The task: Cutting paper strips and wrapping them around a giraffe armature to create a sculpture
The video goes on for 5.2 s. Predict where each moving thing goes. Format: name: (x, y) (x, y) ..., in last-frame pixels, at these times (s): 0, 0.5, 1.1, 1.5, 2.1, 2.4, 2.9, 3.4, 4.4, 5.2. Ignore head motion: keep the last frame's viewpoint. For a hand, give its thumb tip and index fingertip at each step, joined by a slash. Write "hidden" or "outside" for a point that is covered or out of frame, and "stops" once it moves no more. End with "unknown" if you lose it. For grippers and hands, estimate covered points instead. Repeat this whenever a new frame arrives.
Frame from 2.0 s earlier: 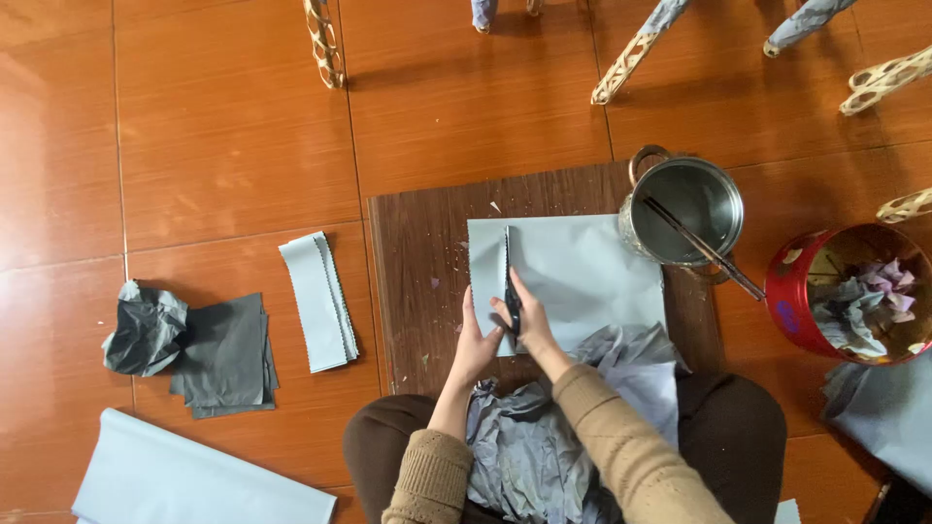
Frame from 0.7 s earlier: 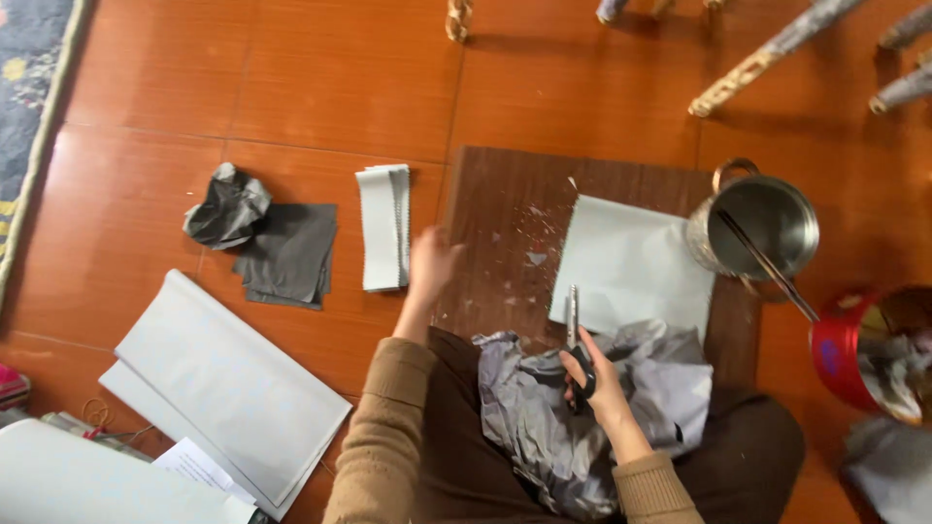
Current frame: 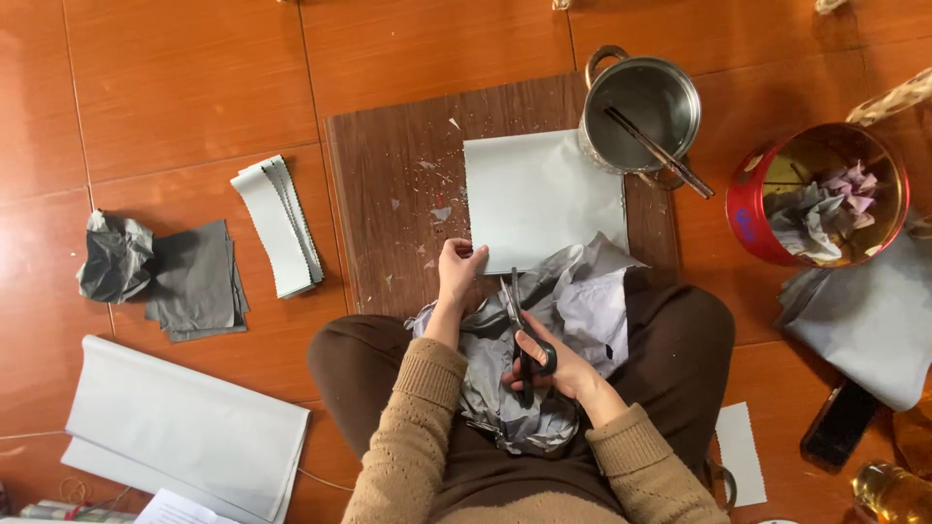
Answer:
black-handled pinking shears: (521, 336) (510, 297) (509, 281) (507, 272) (507, 228) (502, 220) (501, 202) (504, 183) (544, 275) (572, 226)
pale blue paper strip: hidden hidden hidden hidden (481, 198) (482, 193) (480, 192) (480, 191) (274, 235) (274, 235)
left hand: (485, 248)/(468, 244) (491, 252)/(453, 215) (492, 244)/(459, 209) (495, 240)/(464, 207) (491, 238)/(465, 199) (488, 238)/(466, 196) (498, 236)/(472, 193) (488, 239)/(463, 198) (495, 234)/(491, 226) (501, 245)/(488, 217)
right hand: (515, 330)/(524, 315) (485, 297)/(500, 277) (480, 301)/(495, 276) (487, 284)/(503, 255) (498, 229)/(510, 210) (480, 233)/(503, 200) (480, 214)/(501, 183) (480, 197)/(501, 163) (531, 276)/(548, 262) (563, 220)/(578, 206)

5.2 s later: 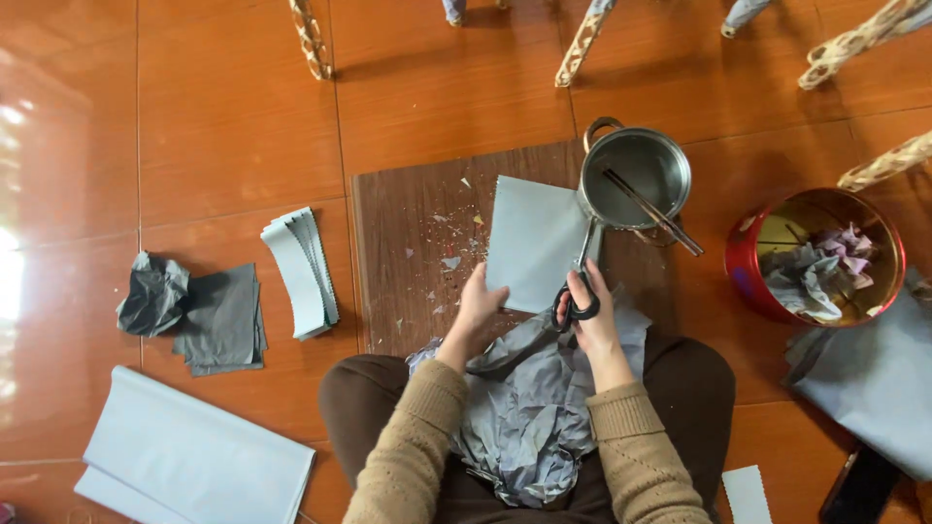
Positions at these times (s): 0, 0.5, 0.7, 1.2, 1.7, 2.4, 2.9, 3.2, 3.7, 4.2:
black-handled pinking shears: (580, 277) (497, 357) (482, 353) (485, 355) (529, 246) (522, 244) (491, 271) (491, 273) (494, 378) (482, 357)
small folded pale blue paper: (540, 245) (455, 235) (461, 233) (470, 246) (468, 249) (465, 252) (472, 249) (466, 250) (484, 249) (481, 254)
left hand: (512, 293)/(500, 266) (438, 293)/(417, 278) (444, 294)/(424, 280) (454, 306)/(422, 280) (449, 305)/(417, 276) (453, 304)/(415, 276) (459, 309)/(420, 276) (455, 319)/(417, 281) (472, 302)/(434, 271) (468, 315)/(428, 281)
right hand: (571, 271)/(586, 259) (488, 374)/(492, 338) (470, 371)/(481, 334) (471, 380)/(481, 341) (509, 257)/(531, 225) (504, 260)/(522, 224) (482, 297)/(491, 254) (484, 299)/(498, 265) (493, 391)/(495, 361) (458, 365)/(475, 331)

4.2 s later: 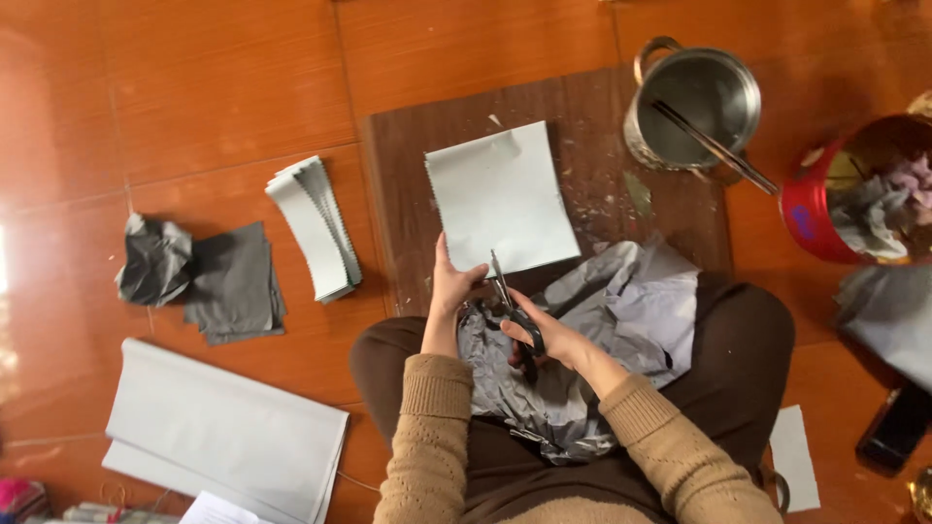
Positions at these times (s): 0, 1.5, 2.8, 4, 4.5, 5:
black-handled pinking shears: (511, 310) (502, 271) (500, 207) (542, 251) (539, 244) (552, 207)
small folded pale blue paper: (501, 199) (513, 217) (529, 205) (529, 211) (529, 211) (498, 202)
pale blue paper strip: hidden (468, 224) (471, 214) (304, 244) stops
left hand: (488, 266)/(442, 232) (481, 256)/(448, 215) (489, 251)/(456, 208) (354, 244)/(338, 217) (514, 258)/(496, 251) (498, 255)/(465, 229)
right hand: (489, 320)/(500, 283) (481, 285)/(497, 254) (478, 212)/(498, 184) (523, 262)/(544, 229) (519, 258)/(540, 223) (530, 221)/(548, 185)

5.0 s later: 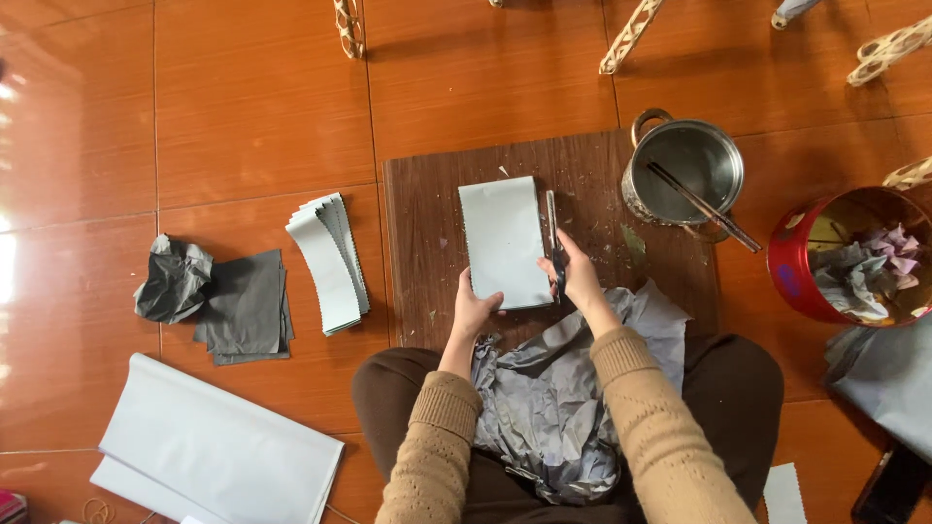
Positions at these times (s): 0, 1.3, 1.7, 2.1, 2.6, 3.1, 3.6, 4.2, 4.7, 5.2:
black-handled pinking shears: (556, 250) (562, 318) (541, 363) (520, 332) (519, 319) (522, 298) (519, 286) (525, 264) (526, 245) (561, 292)
small folded pale blue paper: (505, 243) (492, 230) (495, 229) (504, 238) (512, 247) (515, 250) (521, 257) (537, 258) stops
left hand: (503, 293)/(473, 266) (499, 285)/(462, 258) (501, 283)/(465, 258) (506, 291)/(472, 262) (510, 300)/(479, 269) (508, 294)/(480, 257) (514, 299)/(488, 260) (509, 302)/(487, 264) (510, 300)/(487, 260) (526, 280)/(511, 268)
right hand: (535, 262)/(553, 230) (548, 344)/(564, 301) (520, 387)/(533, 343) (499, 347)/(519, 309) (490, 327)/(511, 297) (502, 318)/(517, 287) (499, 287)/(521, 264) (491, 264)/(519, 240) (505, 244)/(527, 220) (548, 289)/(552, 308)

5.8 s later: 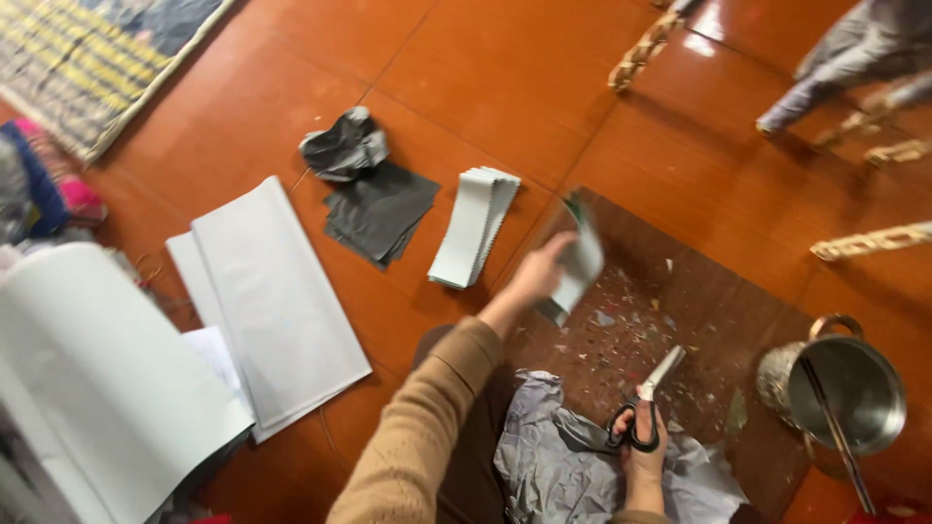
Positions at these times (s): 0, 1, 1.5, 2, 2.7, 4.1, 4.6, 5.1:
black-handled pinking shears: (645, 397) (646, 397) (729, 447) hidden hidden hidden hidden hidden
small folded pale blue paper: (574, 262) (450, 197) (457, 206) stops
large folded white paper: (274, 303) (274, 303) (274, 303) (288, 288) (286, 282) (602, 293) (602, 300) (597, 294)
left hand: (553, 269)/(576, 237) (431, 260)/(430, 223) (276, 399)/(277, 397) (305, 380)/(282, 396) (312, 355)/(305, 346) (555, 336)/(560, 338) (561, 357)/(564, 359) (563, 348)/(562, 347)
right hand: (645, 399)/(637, 387) (647, 399)/(640, 385) (714, 459)/(717, 460) outside outside unknown

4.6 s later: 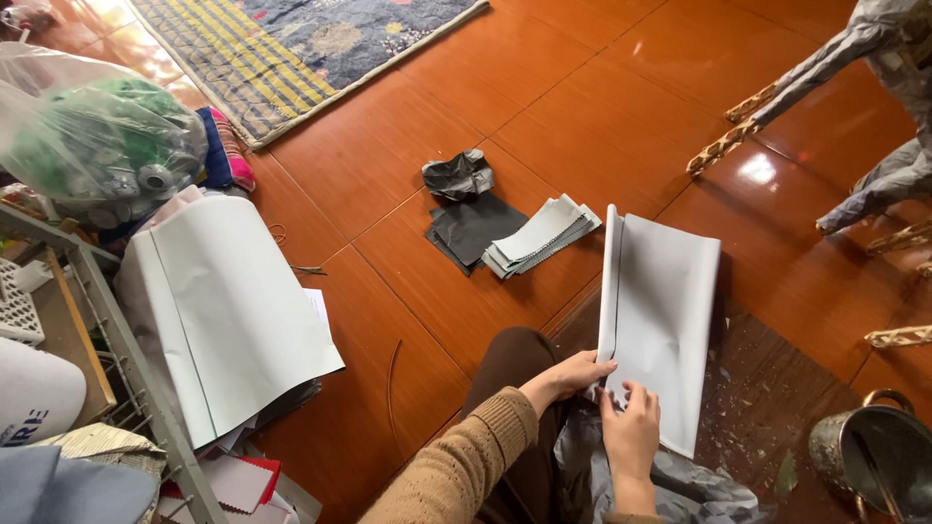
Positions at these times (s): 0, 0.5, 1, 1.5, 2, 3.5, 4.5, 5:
large folded white paper: (658, 323) (654, 323) (661, 313) (655, 310) (653, 309) (628, 298) (673, 272) (735, 332)
shiny purple paper sheet: hidden hidden (607, 366) (605, 371) (605, 367) (718, 335) (758, 355) (758, 355)
left hand: (616, 364)/(616, 370) (615, 364)/(612, 368) (612, 366)/(610, 364) (609, 366)/(605, 362) (606, 362)/(603, 361) (585, 332)/(579, 289) (577, 346)/(571, 293) (541, 326)/(563, 301)
right hand: (603, 393)/(622, 390) (609, 395)/(615, 396) (606, 397)/(607, 389) (600, 394)/(612, 384) (600, 391)/(611, 387) (756, 413)/(763, 425) (706, 336)/(696, 327) (826, 447)/(858, 446)

